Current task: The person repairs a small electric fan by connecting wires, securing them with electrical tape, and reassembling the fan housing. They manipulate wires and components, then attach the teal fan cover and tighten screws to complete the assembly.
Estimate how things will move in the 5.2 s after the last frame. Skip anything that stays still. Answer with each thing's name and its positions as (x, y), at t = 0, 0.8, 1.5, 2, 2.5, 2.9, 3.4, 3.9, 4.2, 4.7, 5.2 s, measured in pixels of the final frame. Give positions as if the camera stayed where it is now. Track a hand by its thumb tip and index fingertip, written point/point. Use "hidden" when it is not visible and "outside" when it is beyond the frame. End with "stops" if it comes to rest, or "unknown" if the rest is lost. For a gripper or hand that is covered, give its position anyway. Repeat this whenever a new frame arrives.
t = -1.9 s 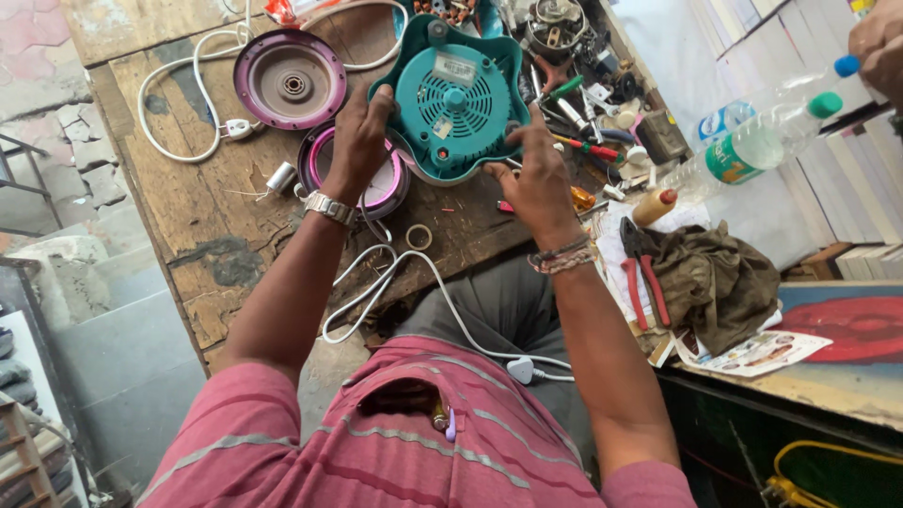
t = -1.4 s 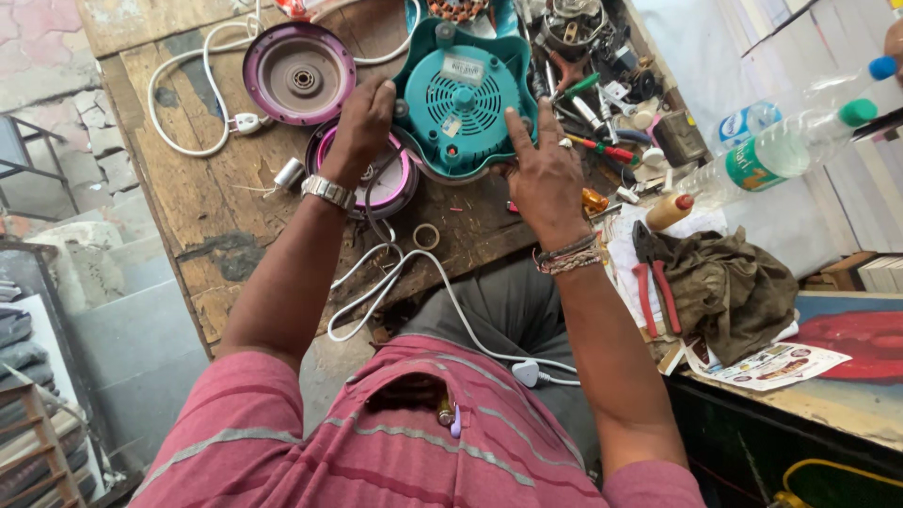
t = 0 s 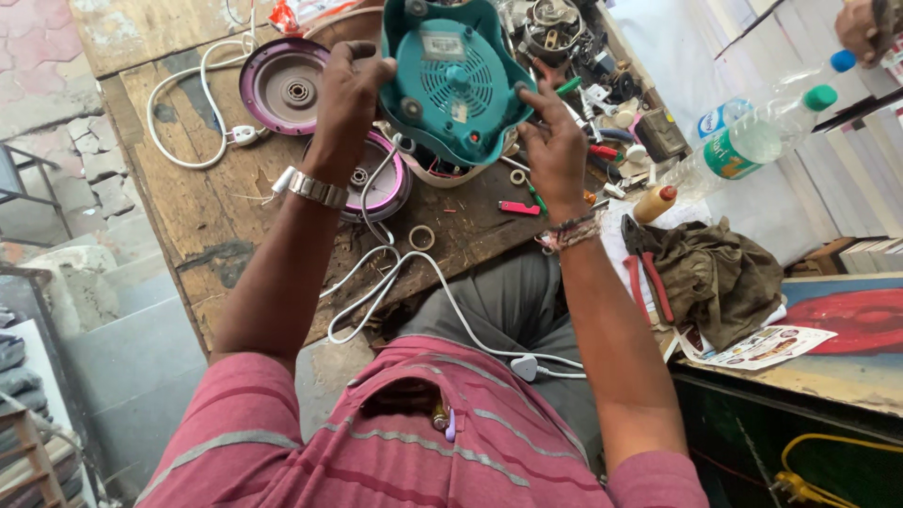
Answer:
teal plastic vented cover: (454, 78) (454, 84) (452, 95) (451, 93) (453, 96) (456, 94) (464, 89) (471, 81) (471, 82) (467, 91) (469, 99)
left hand: (388, 63)/(377, 50) (385, 64)/(400, 44) (387, 48)/(382, 88) (380, 67)/(397, 71) (372, 127)/(372, 124) (390, 153)/(391, 151) (399, 144)/(392, 135) (406, 143)/(408, 137) (418, 144)/(411, 137) (383, 78)/(389, 114) (383, 97)/(403, 116)
right hand: (522, 127)/(525, 89) (517, 144)/(520, 88) (492, 154)/(510, 99) (485, 156)/(493, 109) (455, 178)/(448, 127) (462, 173)/(450, 130) (461, 171)/(457, 127) (476, 158)/(477, 109) (477, 159)/(477, 112) (474, 165)/(466, 126) (478, 179)/(458, 158)

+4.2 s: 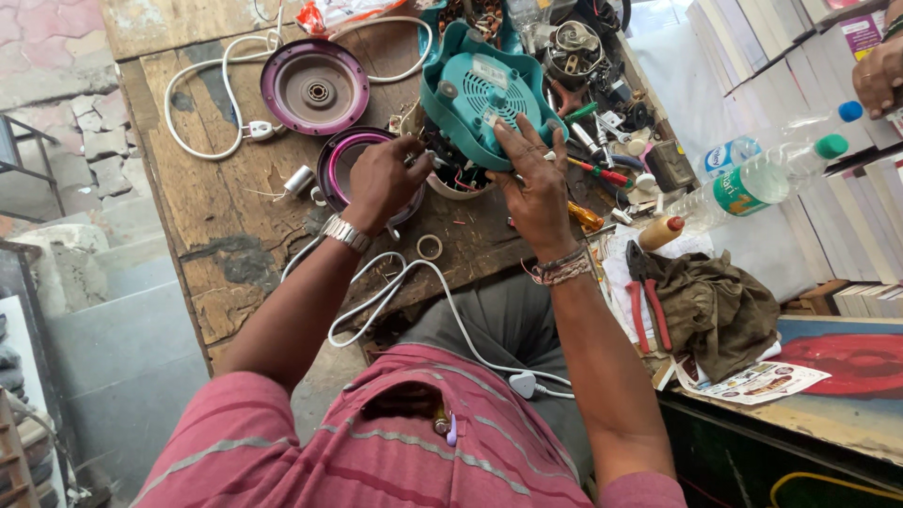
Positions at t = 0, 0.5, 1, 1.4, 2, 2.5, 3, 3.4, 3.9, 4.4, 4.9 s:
teal plastic vented cover: (491, 99) (486, 107) (488, 115) (480, 112) (473, 117) (471, 116) (467, 120) (465, 124) (464, 119) stops
left hand: (432, 154)/(425, 146) (403, 86)/(405, 122) (404, 106)/(420, 125) (396, 95)/(405, 130) (417, 160)/(414, 170) (399, 143)/(388, 105) (431, 103)/(414, 77) (446, 111)/(414, 98) (444, 108)/(424, 97) (458, 106)/(440, 63) (446, 180)/(461, 149)
right hand: (489, 174)/(495, 128) (485, 179)/(482, 141) (488, 193)/(471, 171) (487, 188)/(466, 160) (470, 192)/(454, 166) (478, 192)/(458, 165) (488, 160)/(514, 115) (487, 160)/(514, 115) (485, 156)/(511, 109) (480, 170)/(509, 101) (549, 225)/(558, 213)

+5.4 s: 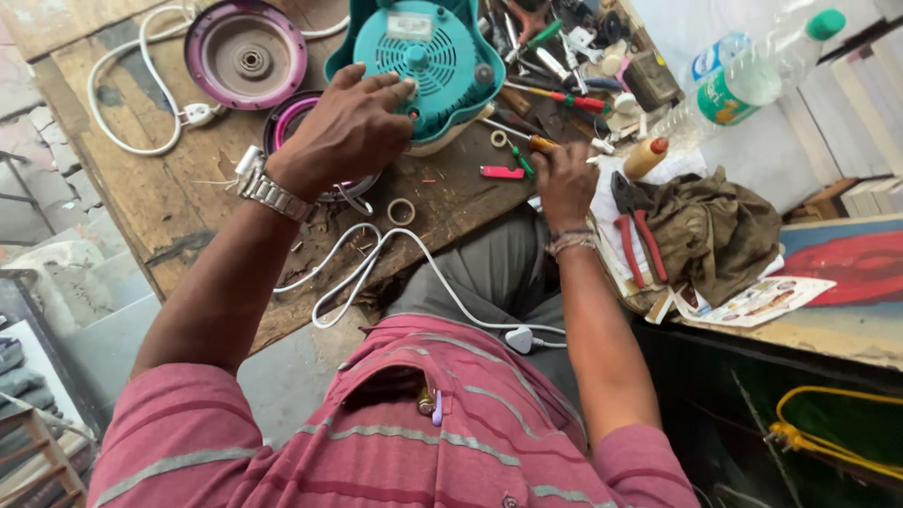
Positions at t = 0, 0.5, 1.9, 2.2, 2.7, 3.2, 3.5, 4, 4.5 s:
teal plastic vented cover: (416, 59) (418, 59) (420, 59) (416, 58) (420, 65) (417, 65) (419, 63) (419, 71) (429, 149)
cream appliance motor housing: (435, 143) (435, 143) (435, 143) (435, 143) (425, 149) (424, 152) (423, 154) (420, 158) hidden
small green-handled screwdriver: (521, 159) (529, 148) (542, 126) (571, 89) (515, 99) (512, 105) hidden hidden hidden
left hand: (403, 136)/(400, 134) (404, 136)/(405, 130) (406, 141)/(402, 141) (405, 151)/(406, 133) (352, 40)/(358, 56) (351, 63)/(366, 62) (355, 60)/(371, 59) (352, 78)/(370, 78) (354, 160)/(365, 99)
right hand: (530, 151)/(547, 139) (534, 153)/(538, 138) (542, 118)/(545, 113) (550, 82)/(548, 83) (492, 81)/(505, 64) (481, 91)/(484, 67) (479, 71)/(492, 40) (458, 101)/(489, 46) (466, 187)/(505, 136)

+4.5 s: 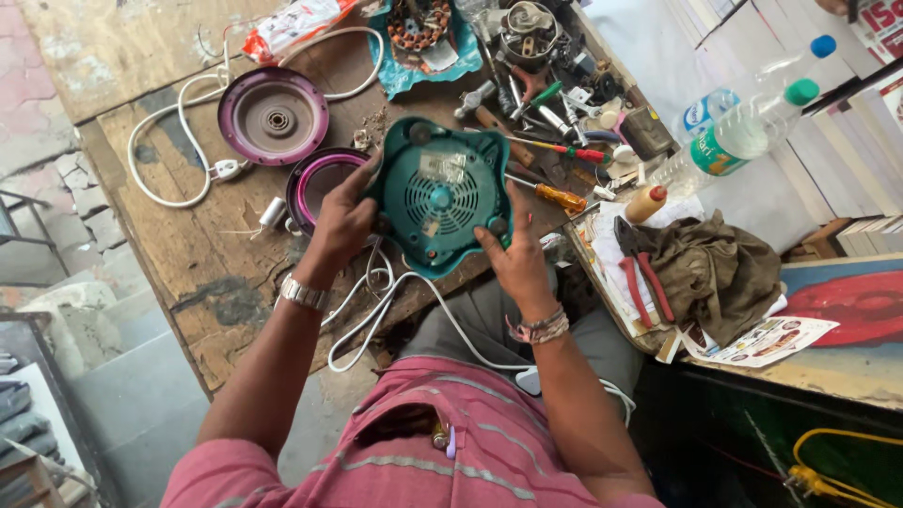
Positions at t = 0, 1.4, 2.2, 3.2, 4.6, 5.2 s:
teal plastic vented cover: (440, 196) (460, 192) (450, 203) (434, 204) (446, 132) (446, 129)
left hand: (369, 207)/(380, 151) (386, 193)/(401, 144) (379, 206)/(392, 164) (434, 151)/(400, 141) (412, 219)/(419, 166) (418, 180)/(421, 167)
right hand: (476, 232)/(512, 183) (494, 231)/(531, 186) (485, 240)/(522, 196) (469, 241)/(509, 200) (466, 214)/(463, 161) (491, 198)/(460, 159)

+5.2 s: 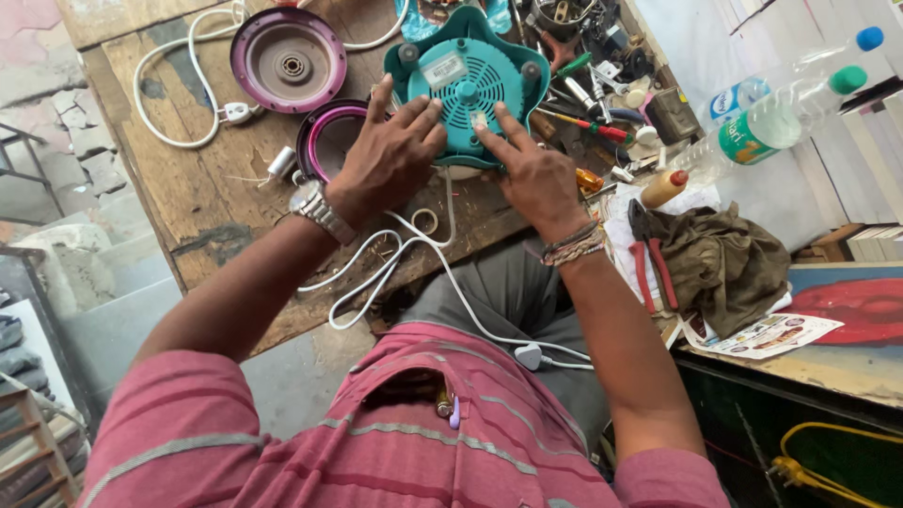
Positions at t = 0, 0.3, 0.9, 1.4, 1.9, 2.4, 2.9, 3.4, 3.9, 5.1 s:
small green-handled screwdriver: hidden hidden (472, 228) (468, 191) (474, 200) (494, 219) (512, 237) (529, 253) (448, 191) (448, 191)
left hand: (432, 144)/(437, 131) (424, 148)/(432, 126) (426, 133)/(438, 126) (422, 140)/(431, 142) (436, 136)/(436, 133) (434, 147)/(435, 136) (439, 128)/(437, 136) (346, 177)/(342, 155) (305, 215)/(298, 193) (300, 235)/(295, 208)
right hand: (505, 171)/(478, 126) (488, 167)/(489, 123) (450, 206)/(462, 191) (458, 187)/(465, 172) (454, 192)/(469, 189) (511, 171)/(481, 133) (491, 182)/(485, 118) (515, 253)/(522, 237) (481, 233)/(476, 223) (452, 253)/(429, 241)

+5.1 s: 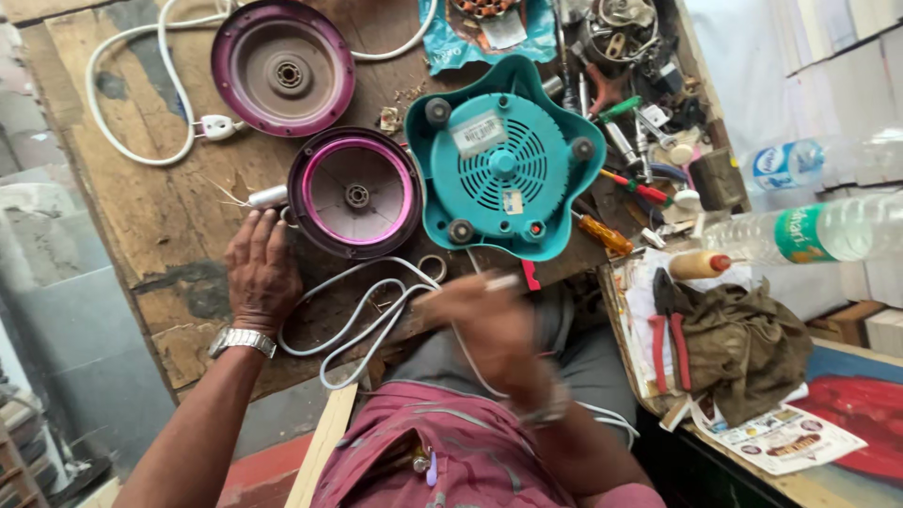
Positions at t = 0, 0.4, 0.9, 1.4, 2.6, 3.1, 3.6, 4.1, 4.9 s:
left hand: (285, 248)/(281, 220) (293, 239)/(283, 211) (300, 236)/(287, 206) (298, 238)/(283, 208) (295, 233)/(281, 204) (296, 233)/(281, 203) (293, 230)/(277, 199) (294, 228)/(277, 197) (289, 224)/(273, 192)
right hand: (458, 320)/(434, 307) (520, 223)/(525, 210) (523, 216)/(515, 208) (521, 211)/(515, 188) (493, 211)/(507, 203) (489, 210)/(498, 201) (481, 204)/(497, 203) (474, 204)/(496, 198) (455, 208)/(486, 187)

